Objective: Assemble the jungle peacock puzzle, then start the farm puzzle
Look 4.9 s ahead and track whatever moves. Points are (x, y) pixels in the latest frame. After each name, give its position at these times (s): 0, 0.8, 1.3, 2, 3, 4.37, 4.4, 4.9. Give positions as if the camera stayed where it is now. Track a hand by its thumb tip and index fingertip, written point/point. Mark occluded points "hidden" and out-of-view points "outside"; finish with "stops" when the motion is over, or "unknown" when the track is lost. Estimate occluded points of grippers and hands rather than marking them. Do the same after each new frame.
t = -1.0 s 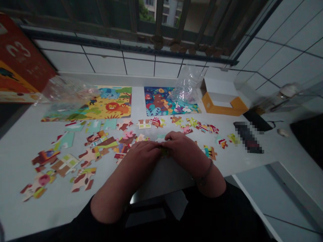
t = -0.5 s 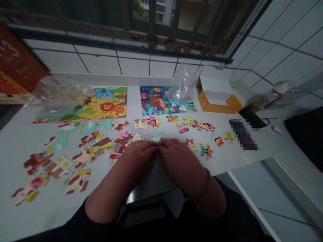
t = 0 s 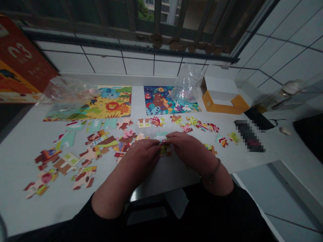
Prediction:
green grass puzzle piece: (234, 138) (234, 138) (234, 137) (163, 152) (161, 153) (156, 155) (157, 155) (158, 152)
sky and red tractor puzzle piece: (164, 144) (163, 143) (167, 144) hidden (164, 143) (168, 145) (168, 144) (170, 144)
left hand: (155, 152)/(161, 152) (154, 152)/(160, 152) (158, 153)/(165, 153) (157, 161)/(159, 144) (153, 158)/(159, 158) (97, 136)/(100, 133) (95, 137)/(98, 134) (91, 140)/(97, 135)
right hand: (174, 143)/(162, 143) (169, 148)/(162, 149) (235, 140)/(238, 137) (170, 156)/(166, 146) (169, 156)/(166, 153) (171, 151)/(171, 155) (172, 150)/(171, 155) (175, 149)/(175, 155)

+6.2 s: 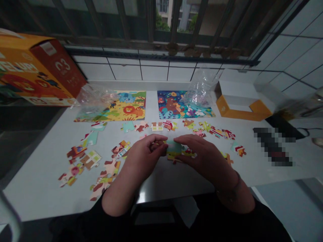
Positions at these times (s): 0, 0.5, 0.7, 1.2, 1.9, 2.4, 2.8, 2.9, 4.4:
light blue and green puzzle piece: (173, 146) (181, 143) (176, 147) (148, 167) (142, 172) (201, 127) (190, 134) (188, 135) (178, 147)
light blue sky puzzle piece: (128, 126) (128, 126) (128, 126) (127, 133) (124, 134) (172, 138) (177, 137) (177, 138) (169, 143)
left hand: (165, 145)/(166, 141) (152, 151)/(157, 150) (145, 147)/(146, 150) (127, 139)/(129, 133) (120, 136)/(117, 130) (167, 140)/(165, 136) (172, 144)/(171, 141) (172, 144)/(171, 142) (161, 148)/(169, 145)
right hand: (178, 154)/(173, 143) (187, 148)/(186, 141) (180, 152)/(179, 146) (154, 177)/(153, 169) (148, 183)/(148, 173) (198, 132)/(204, 127) (191, 138)/(194, 133) (190, 139)/(193, 134) (178, 150)/(175, 146)

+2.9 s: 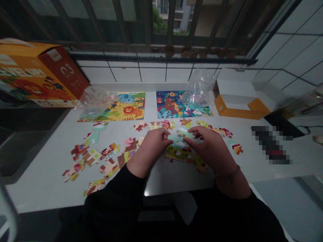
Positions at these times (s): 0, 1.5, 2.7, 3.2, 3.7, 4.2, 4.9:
light blue and green puzzle piece: (184, 133) (174, 145) (172, 139) stops
light blue sky puzzle piece: (174, 136) (166, 141) (162, 137) stops
left hand: (170, 142)/(169, 140) (159, 146)/(167, 144) unknown
right hand: (186, 137)/(189, 132) (175, 148)/(172, 144) (178, 158)/(174, 148) (181, 155)/(178, 144) (201, 126)/(207, 127) (203, 127)/(208, 119) (202, 127)/(204, 122)

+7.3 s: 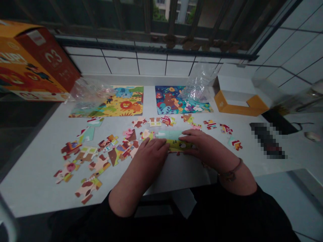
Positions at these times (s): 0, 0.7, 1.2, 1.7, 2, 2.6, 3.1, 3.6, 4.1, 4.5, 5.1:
brown and lime puzzle piece: (204, 146) (204, 146) (211, 138) (214, 140) stops
left hand: (164, 152)/(169, 148) (160, 149)/(169, 144) (162, 148)/(168, 144) (149, 144)/(152, 140) (143, 143)/(146, 140) (132, 149)/(131, 140) (141, 176)/(145, 162) (103, 160)/(110, 159) (118, 159)/(125, 157) (121, 154)/(121, 141) (119, 146)/(124, 133)
right hand: (187, 148)/(179, 141) (215, 149)/(209, 139) (216, 142)/(214, 136) (222, 130)/(216, 124) (220, 130)/(214, 124) (208, 129)/(205, 126) (156, 153)/(148, 149) (125, 170)/(119, 160) (130, 148)/(127, 140) (130, 159)/(130, 161) (136, 167)/(127, 159)

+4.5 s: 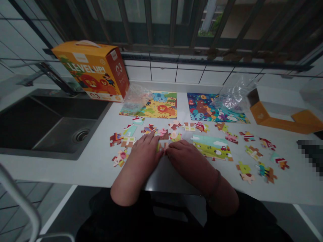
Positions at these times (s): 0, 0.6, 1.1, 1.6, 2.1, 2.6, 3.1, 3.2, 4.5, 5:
pale pink and brown puzzle piece: (165, 146) (166, 149) (172, 151) (166, 150) stops
left hand: (160, 150)/(159, 137) (158, 142)/(162, 131) (142, 136)/(139, 132) (141, 142)/(146, 133) (140, 180)/(140, 177) (167, 170)/(167, 161) (187, 162)/(184, 156) (187, 162)/(184, 156) (200, 173)/(195, 183) unknown
right hand: (170, 155)/(168, 157) (174, 163)/(166, 154) (179, 167)/(170, 158) (225, 140)/(218, 139) (274, 179)/(264, 171) (269, 183)/(269, 178) (264, 173)/(268, 169) (264, 173)/(269, 169) (284, 159)/(281, 159) (287, 163)/(283, 160)

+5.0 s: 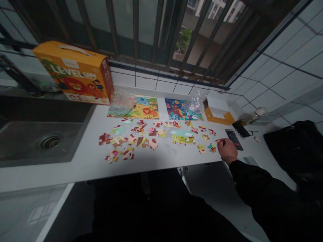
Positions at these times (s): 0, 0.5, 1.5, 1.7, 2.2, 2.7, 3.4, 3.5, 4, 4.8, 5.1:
red, orange and blue puzzle piece: (218, 141) (218, 141) (217, 140) (218, 140) (217, 139) (216, 140) (189, 145) (179, 149) (167, 147) (172, 153) (172, 152)
right hand: (220, 141)/(219, 141) (221, 142)/(219, 141) (217, 140)/(217, 139) (216, 140)/(217, 139) (217, 139)/(217, 139) (213, 140)/(217, 141) (194, 143)/(193, 146) (186, 146)/(186, 149) (184, 150)/(184, 155) stops

